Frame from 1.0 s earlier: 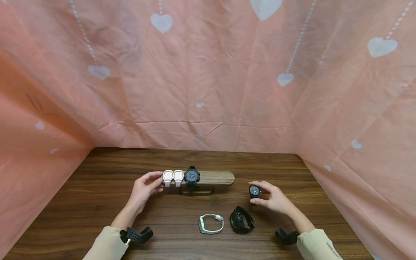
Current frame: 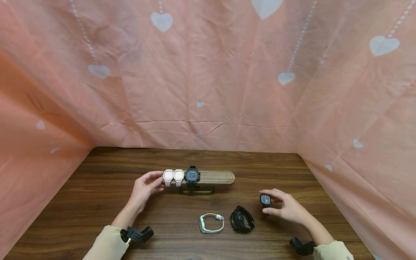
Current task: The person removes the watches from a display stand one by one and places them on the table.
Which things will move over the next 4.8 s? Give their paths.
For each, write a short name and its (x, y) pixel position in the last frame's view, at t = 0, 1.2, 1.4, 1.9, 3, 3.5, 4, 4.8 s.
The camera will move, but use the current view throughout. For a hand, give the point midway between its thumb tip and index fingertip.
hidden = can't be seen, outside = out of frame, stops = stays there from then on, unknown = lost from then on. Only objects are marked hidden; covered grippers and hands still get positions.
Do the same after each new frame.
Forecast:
small black square-faced watch: (265, 199) (269, 213) (268, 216) (267, 220) stops
right hand: (265, 201) (268, 216) (266, 218) (264, 221) (261, 202) (257, 190) (248, 182) (237, 175)

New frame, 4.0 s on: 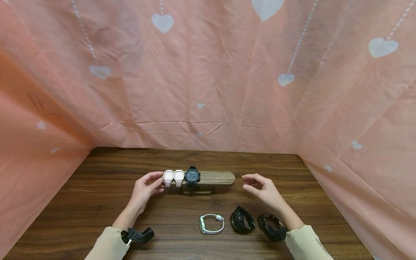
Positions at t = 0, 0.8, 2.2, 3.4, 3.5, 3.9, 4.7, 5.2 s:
left hand: (167, 176) (167, 176) (163, 174) (175, 178) stops
right hand: (248, 182) (237, 175) (234, 177) stops

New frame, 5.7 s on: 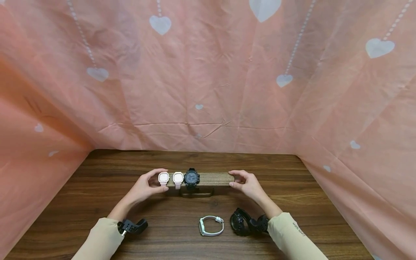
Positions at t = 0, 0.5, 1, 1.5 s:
pale pink watch: (163, 178) (157, 180) (153, 184) (157, 190)
left hand: (171, 180) (164, 182) (161, 186) (164, 192)

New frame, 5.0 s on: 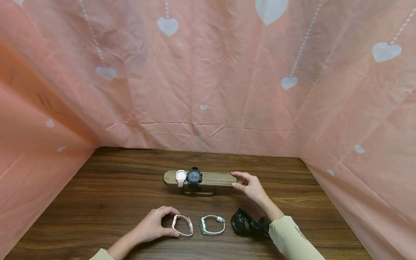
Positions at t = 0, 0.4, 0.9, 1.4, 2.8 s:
left hand: (184, 225) (184, 224) (181, 215) (173, 195) (179, 177)

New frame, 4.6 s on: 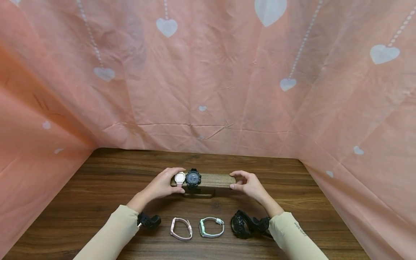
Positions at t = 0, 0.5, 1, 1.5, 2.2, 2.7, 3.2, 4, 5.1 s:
pale pink watch: (180, 178) (178, 179) (175, 178) (171, 178) (168, 179) (164, 178) (158, 181) (155, 187) (155, 203)
left hand: (189, 180) (188, 180) (184, 180) (181, 180) (177, 181) (174, 181) (167, 182) (165, 189) (165, 205)

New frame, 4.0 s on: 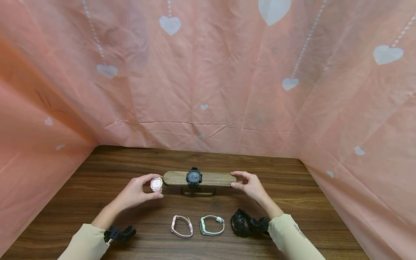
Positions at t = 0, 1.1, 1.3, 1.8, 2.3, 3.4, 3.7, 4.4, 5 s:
pale pink watch: (156, 185) (156, 200) (156, 202) (157, 208) (156, 212) (152, 218) stops
left hand: (166, 187) (166, 203) (166, 204) (167, 210) (165, 213) (157, 217) (157, 219) (156, 213) (157, 201)

